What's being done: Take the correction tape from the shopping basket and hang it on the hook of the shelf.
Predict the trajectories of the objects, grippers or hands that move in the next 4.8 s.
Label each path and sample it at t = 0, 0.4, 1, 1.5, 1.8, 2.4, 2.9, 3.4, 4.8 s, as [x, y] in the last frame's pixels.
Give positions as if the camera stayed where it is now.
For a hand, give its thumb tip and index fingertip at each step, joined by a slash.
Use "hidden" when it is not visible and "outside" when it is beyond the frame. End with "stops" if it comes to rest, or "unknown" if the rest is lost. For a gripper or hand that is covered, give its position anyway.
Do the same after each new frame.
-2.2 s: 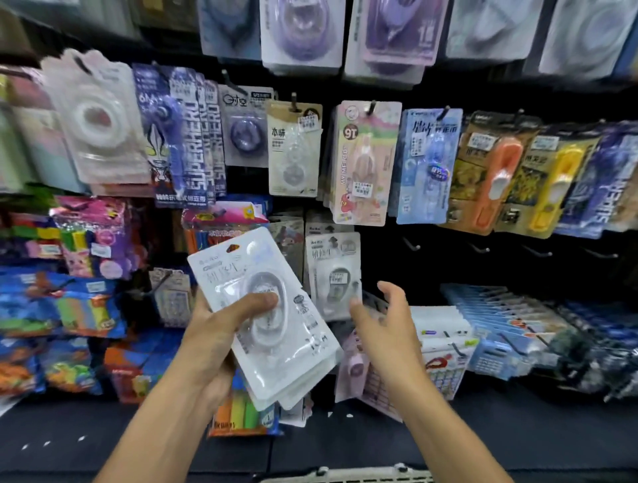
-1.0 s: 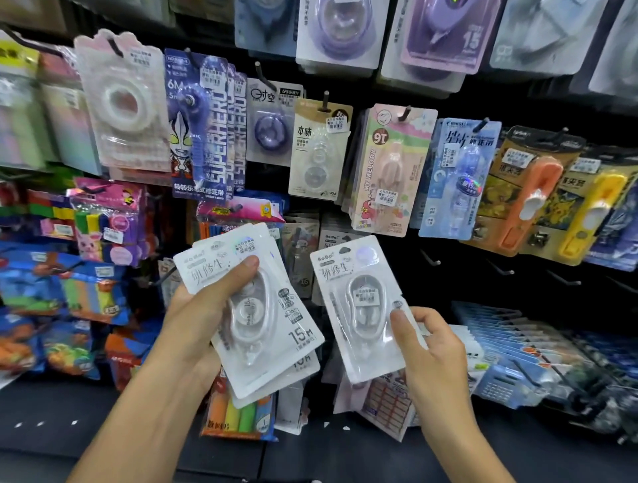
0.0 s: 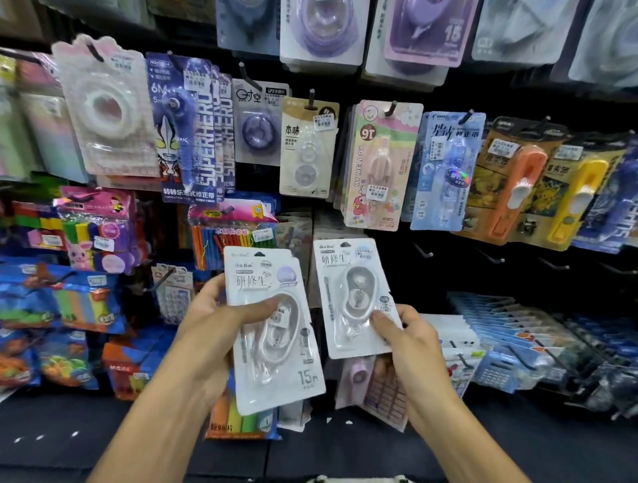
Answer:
white correction tape pack: [356, 297] [340, 274] hidden hidden hidden hidden hidden hidden hidden
white correction tape pack: [275, 329] [287, 320] [353, 298] [344, 281] hidden hidden hidden hidden hidden
white correction tape pack: hidden hidden [276, 300] [283, 295] [339, 296] [333, 300] stops
left hand: [278, 310]/[259, 270] [293, 296]/[267, 268] [267, 281]/[268, 265] [275, 277]/[276, 261] [299, 280]/[292, 258] [311, 338]/[302, 308] outside outside outside
right hand: [369, 315]/[365, 317] [331, 301]/[340, 297] [364, 291]/[367, 283] [333, 304]/[363, 275] [338, 305]/[355, 274] [351, 366]/[362, 339] outside outside outside

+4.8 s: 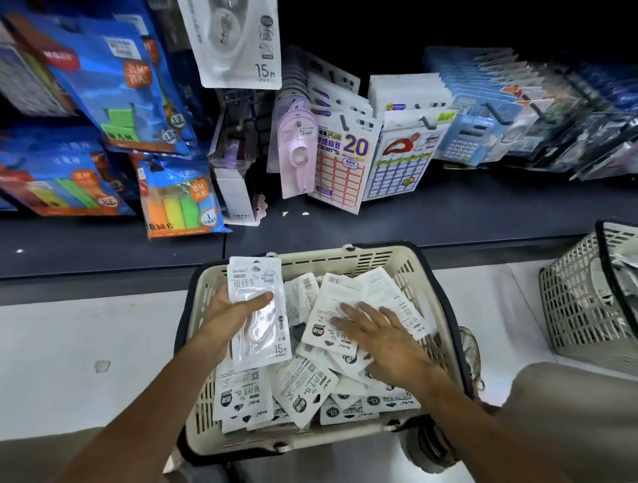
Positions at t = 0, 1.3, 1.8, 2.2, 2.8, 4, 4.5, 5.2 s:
white correction tape pack: hidden hidden hidden hidden hidden [397, 321] [358, 299] outside
white correction tape pack: hidden hidden [381, 304] [383, 342] [307, 372] [306, 335] [300, 332] [211, 80]
left hand: [272, 299]/[259, 283] [339, 364]/[324, 348] [314, 336]/[299, 305] [317, 367]/[300, 314] [320, 365]/[307, 322] [320, 329]/[297, 278] [319, 314]/[309, 281] [205, 62]/[238, 48]
right hand: [371, 353]/[331, 314] [321, 349]/[312, 358] [402, 328]/[390, 313] [380, 294]/[370, 289] [367, 312]/[365, 316] [400, 256]/[393, 259] [390, 208]/[391, 218] outside

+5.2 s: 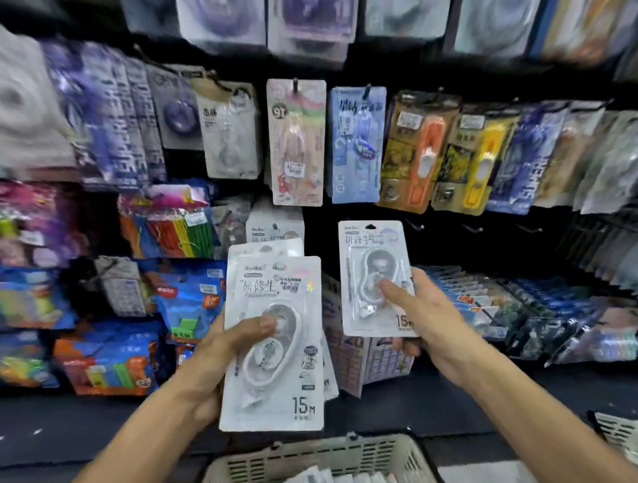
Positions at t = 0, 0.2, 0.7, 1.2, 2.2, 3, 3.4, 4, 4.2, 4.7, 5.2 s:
white correction tape pack: [377, 279] [362, 270] [349, 224] [349, 224] hidden hidden hidden hidden hidden hidden hidden
white correction tape pack: [273, 344] [282, 325] [329, 285] [354, 286] [348, 260] [361, 253] [335, 232] hidden hidden hidden hidden
white correction tape pack: hidden hidden hidden [274, 264] [289, 301] [284, 294] [300, 287] [332, 223] [332, 223] hidden hidden
white correction tape pack: hidden hidden hidden hidden hidden hidden [291, 359] [287, 303] [303, 301] [359, 261] hidden
white correction tape pack: hidden hidden hidden hidden hidden hidden hidden hidden hidden [275, 299] [344, 274]
left hand: [276, 345]/[283, 310] [284, 322]/[284, 290] [305, 289]/[310, 279] [299, 294]/[282, 274] [303, 303]/[290, 279] [296, 297]/[279, 272] [310, 308]/[298, 280] [286, 291]/[272, 266] [296, 290]/[281, 266] [264, 286]/[260, 265] [290, 274]/[276, 239]
right hand: [379, 277]/[379, 270] [364, 267]/[371, 265] [342, 284]/[344, 287] [374, 274]/[370, 278] [376, 284]/[370, 282] [360, 289]/[378, 279] [339, 297]/[334, 308] [348, 297]/[358, 288] [320, 312]/[320, 306] [376, 286]/[398, 264] [357, 297]/[349, 289]

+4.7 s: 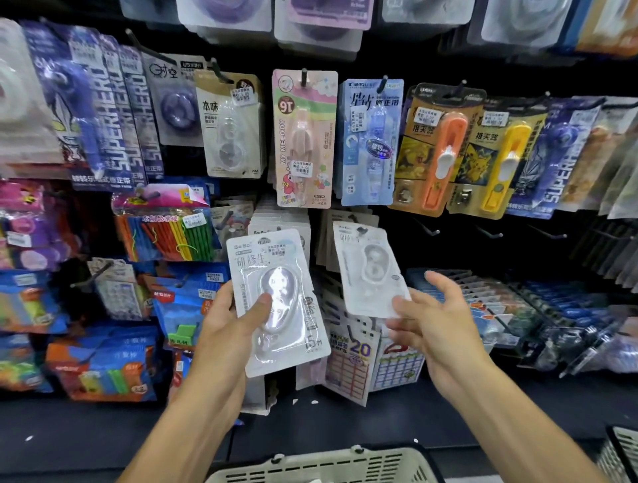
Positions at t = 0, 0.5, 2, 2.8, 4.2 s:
white correction tape pack: [278, 302] [350, 277] [349, 247] stops
left hand: [268, 296]/[263, 273] [297, 284]/[281, 245] outside outside [324, 326]/[307, 298]
right hand: [390, 298]/[414, 273] [369, 309]/[360, 300] outside outside [353, 333]/[349, 309]

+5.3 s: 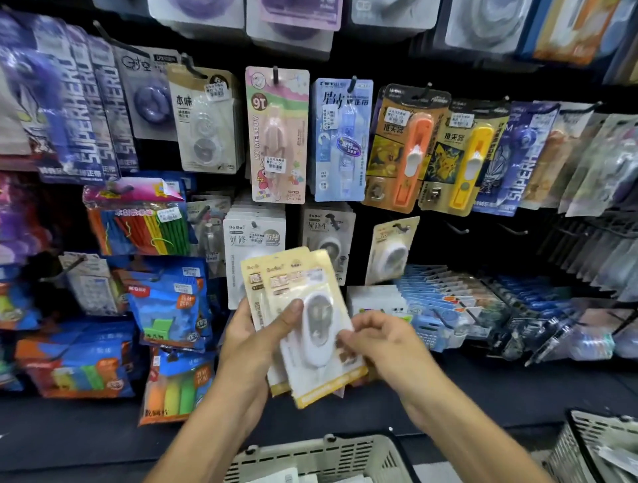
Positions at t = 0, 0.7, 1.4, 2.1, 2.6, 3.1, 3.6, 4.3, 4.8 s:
yellow correction tape pack: [314, 327] [413, 251] [307, 421] [296, 395] [297, 411] [413, 264] [420, 268] [364, 238] [364, 238]
yellow correction tape pack: [259, 309] [291, 320] [270, 355] [227, 397] [277, 331] [293, 298] [301, 293] [398, 258] [406, 267]
left hand: [304, 313]/[289, 286] [296, 313]/[286, 290] [279, 357]/[275, 340] [234, 395]/[232, 379] [285, 328]/[277, 312] [297, 293]/[291, 276] [301, 287]/[298, 271] [299, 292]/[285, 262] [291, 310]/[276, 263]
right hand: [344, 331]/[347, 329] [434, 286]/[447, 277] [355, 412]/[358, 410] [295, 430]/[311, 405] [335, 381]/[336, 382] [428, 280]/[427, 297] [437, 286]/[434, 294] [401, 277]/[398, 268] [418, 286]/[438, 266]

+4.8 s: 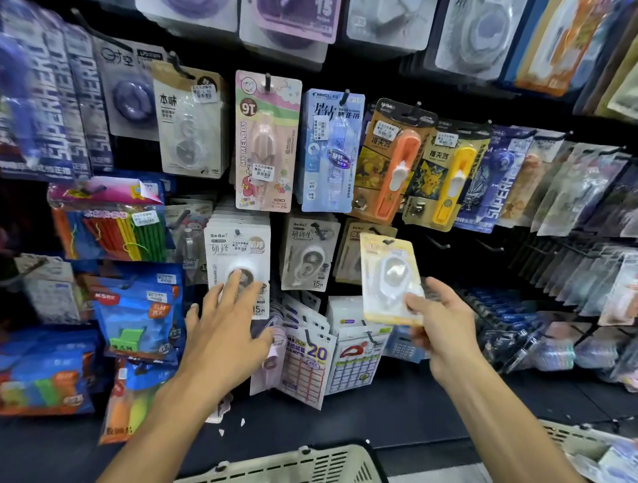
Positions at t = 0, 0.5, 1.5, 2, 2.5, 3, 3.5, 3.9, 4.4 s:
yellow correction tape pack: [391, 279] [343, 292] stops
bunch of yellow correction tape packs: hidden hidden hidden hidden hidden hidden outside outside [282, 479]
beige shopping basket: [284, 467] outside outside stops
left hand: [273, 321]/[259, 272] outside/[230, 477] outside outside outside outside/[213, 481] outside/[147, 464] outside/[143, 456] outside/[166, 469]
right hand: [402, 299]/[421, 279] outside/[290, 467] outside outside outside [240, 475]/[237, 474] outside outside [295, 482]/[277, 465]

